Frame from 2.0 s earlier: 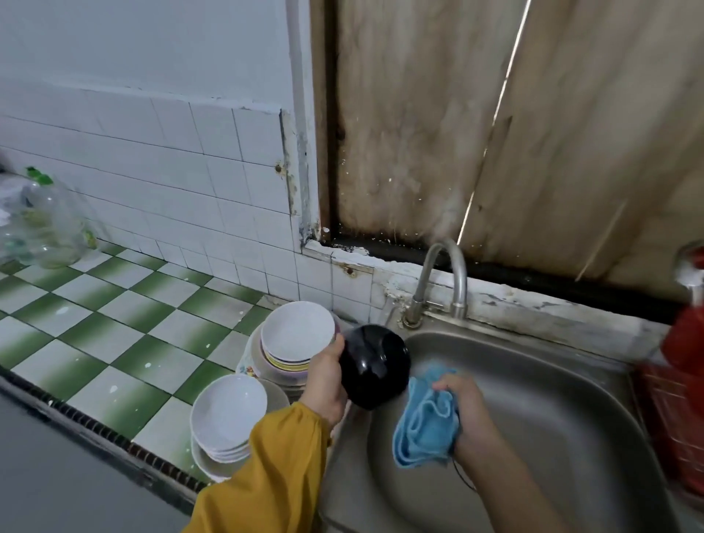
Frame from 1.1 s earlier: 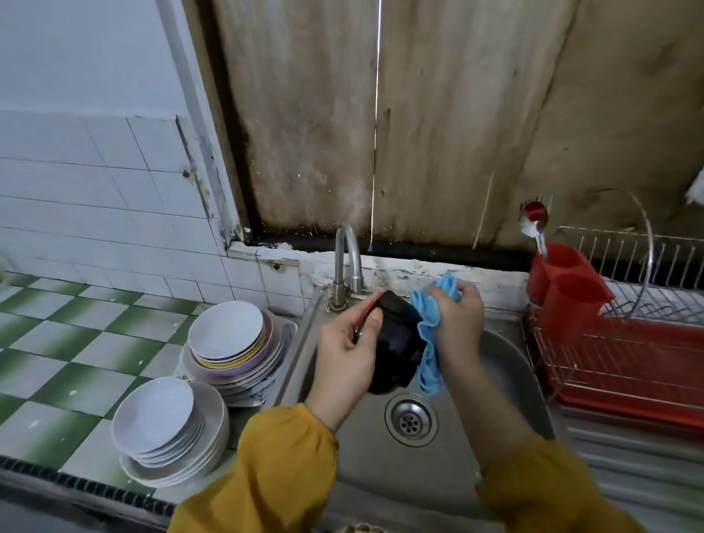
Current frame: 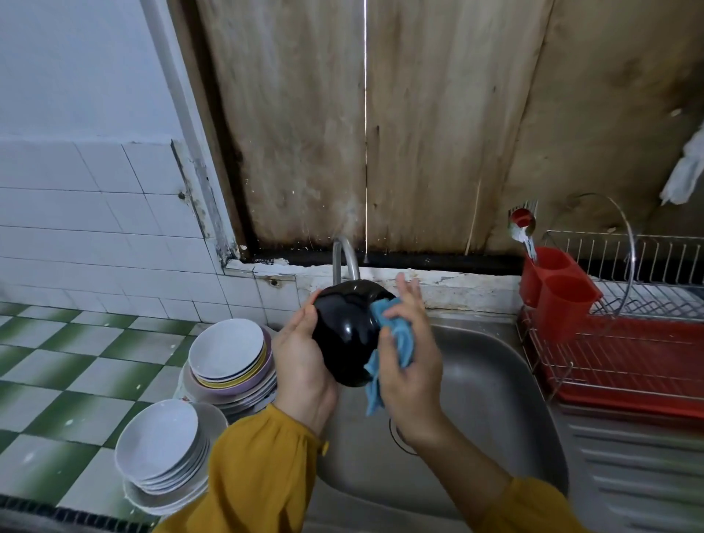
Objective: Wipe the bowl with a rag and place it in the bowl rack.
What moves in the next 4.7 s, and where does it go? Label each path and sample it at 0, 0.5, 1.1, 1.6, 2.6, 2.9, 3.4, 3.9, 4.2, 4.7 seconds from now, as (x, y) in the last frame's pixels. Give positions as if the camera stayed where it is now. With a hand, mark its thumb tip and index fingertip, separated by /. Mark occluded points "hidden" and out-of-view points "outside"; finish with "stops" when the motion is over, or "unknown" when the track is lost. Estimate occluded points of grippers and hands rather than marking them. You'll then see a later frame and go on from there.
black bowl with red interior: (352, 332) (357, 325) (352, 346) (354, 318) (368, 325) (372, 329) (378, 341) (366, 325) (362, 311) (367, 319)
blue rag: (391, 346) (401, 334) (368, 319) (395, 317) (425, 305) (426, 316) (421, 283) (377, 337) (344, 318) (370, 343)
left hand: (313, 307)/(325, 287) (315, 304)/(331, 285) (317, 326)/(336, 312) (314, 292)/(324, 276) (339, 271)/(344, 258) (330, 293)/(324, 259) (395, 374)/(351, 290) (406, 399)/(332, 263) (399, 382)/(337, 244) (386, 388)/(330, 254)
right hand: (383, 322)/(378, 318) (398, 301)/(386, 305) (350, 291)/(363, 271) (385, 324)/(392, 279) (428, 285)/(409, 262) (420, 280)/(405, 280) (408, 240)/(399, 246) (360, 334)/(343, 307) (341, 341)/(340, 326) (376, 329)/(351, 322)

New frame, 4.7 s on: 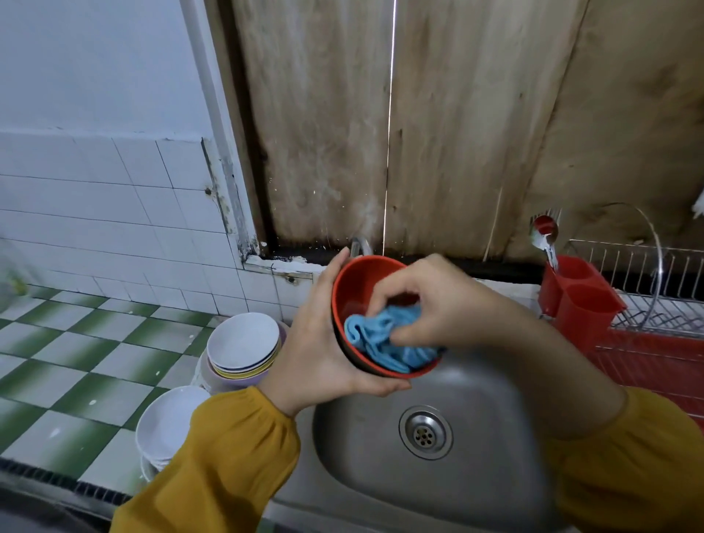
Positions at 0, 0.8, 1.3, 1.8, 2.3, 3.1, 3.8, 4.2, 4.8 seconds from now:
black bowl with red interior: (385, 316) (444, 332) (486, 340) (465, 349) (435, 356) (437, 354) (596, 410) outside outside
blue rag: (387, 340) (423, 328) (426, 357) (407, 324) (409, 332) (424, 356) outside outside outside
left hand: (402, 384)/(351, 251) (446, 389)/(395, 272) (475, 394)/(410, 287) (464, 401)/(401, 282) (455, 414)/(396, 291) (457, 416)/(419, 277) (612, 412)/(532, 318) outside outside
right hand: (393, 327)/(370, 318) (414, 312)/(405, 302) (420, 341)/(409, 340) (424, 327)/(408, 330) (421, 336)/(405, 334) (408, 327)/(419, 323) outside outside outside

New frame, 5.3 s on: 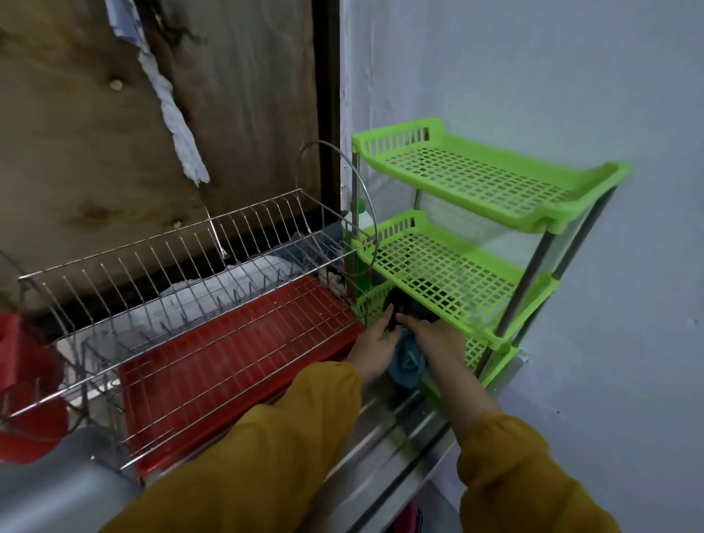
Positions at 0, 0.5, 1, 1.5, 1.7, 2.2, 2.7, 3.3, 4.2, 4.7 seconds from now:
black bowl with red interior: (409, 310) (410, 312) (386, 342) hidden hidden hidden hidden hidden hidden hidden
blue rag: (407, 358) (406, 363) (253, 457) outside outside outside outside outside outside outside
left hand: (402, 324)/(391, 302) (393, 327)/(389, 319) (158, 427)/(168, 414) outside outside outside outside outside unknown
right hand: (395, 307)/(420, 335) (403, 318)/(421, 347) (233, 409)/(243, 384) outside outside outside outside outside outside unknown

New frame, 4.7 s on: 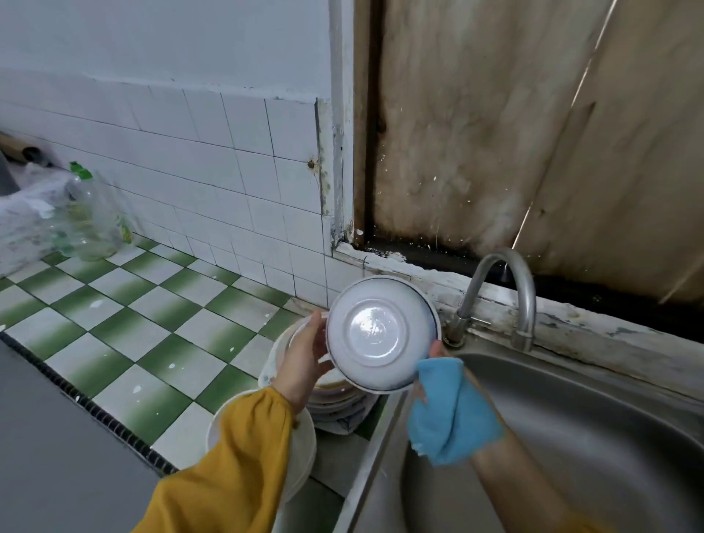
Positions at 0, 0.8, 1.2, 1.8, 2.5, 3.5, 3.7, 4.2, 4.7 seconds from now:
blue rag: (434, 402) (672, 489) (690, 450) outside outside outside outside outside (646, 418)
white bowl with blue stripes: (382, 333) (638, 523) (659, 491) (636, 440) (600, 426) (696, 480) (679, 458) outside (697, 417)
left hand: (318, 308)/(347, 319) (618, 448)/(619, 407) (646, 433)/(673, 406) (587, 380)/(605, 359) (565, 380)/(572, 367) outside outside/(657, 334) outside/(633, 340) outside/(640, 322)

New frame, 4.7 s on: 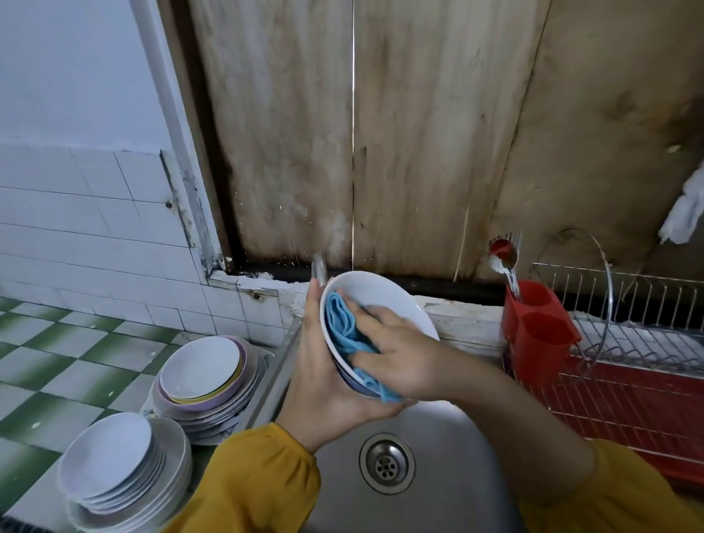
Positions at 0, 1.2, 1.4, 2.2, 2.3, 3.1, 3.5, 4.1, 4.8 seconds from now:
blue rag: (354, 341) (343, 336) (362, 378) (364, 346) (367, 354) (365, 375) (342, 304) (326, 338) (344, 367)
white bowl with blue stripes: (377, 333) (374, 347) (350, 338) (346, 315) (338, 310) (339, 332) (368, 359) (336, 337) (340, 352)
left hand: (412, 401)/(327, 280) (390, 411)/(332, 283) (368, 404)/(301, 272) (372, 383)/(312, 256) (365, 374)/(300, 256) (364, 397)/(310, 274) (386, 407)/(328, 275) (356, 388)/(298, 266) (359, 406)/(306, 280)
right hand: (348, 349)/(332, 295) (329, 332)/(320, 318) (377, 388)/(339, 388) (379, 348)/(332, 342) (381, 364)/(335, 353) (369, 375)/(334, 369) (342, 317)/(326, 323) (312, 341)/(302, 308) (319, 368)/(320, 353)

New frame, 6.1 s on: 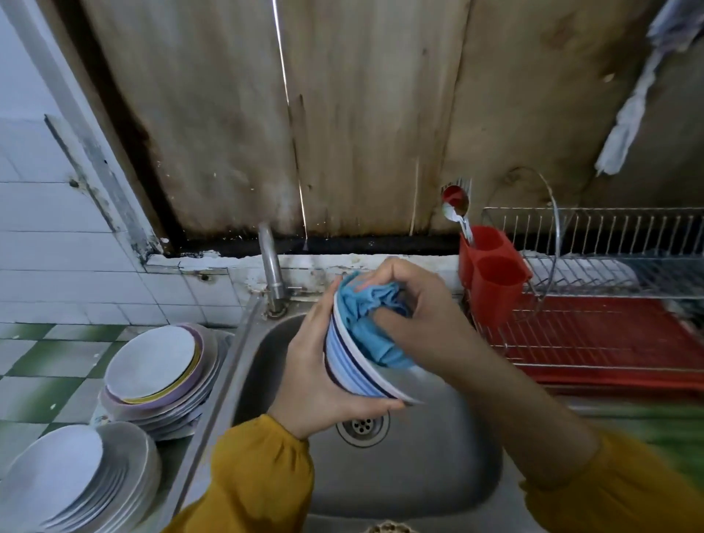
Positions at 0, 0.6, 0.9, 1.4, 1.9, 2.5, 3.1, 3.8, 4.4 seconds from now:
blue rag: (374, 319) outside outside outside outside outside outside (452, 412) (199, 378)
white bowl with blue stripes: (374, 346) outside outside outside outside outside outside outside hidden
left hand: (402, 386)/(339, 276) (650, 302)/(545, 252) outside outside outside outside outside (372, 376)/(376, 368) (177, 371)/(173, 358)
right hand: (371, 311)/(364, 302) outside outside outside outside outside outside (432, 390)/(443, 364) (186, 372)/(171, 346)

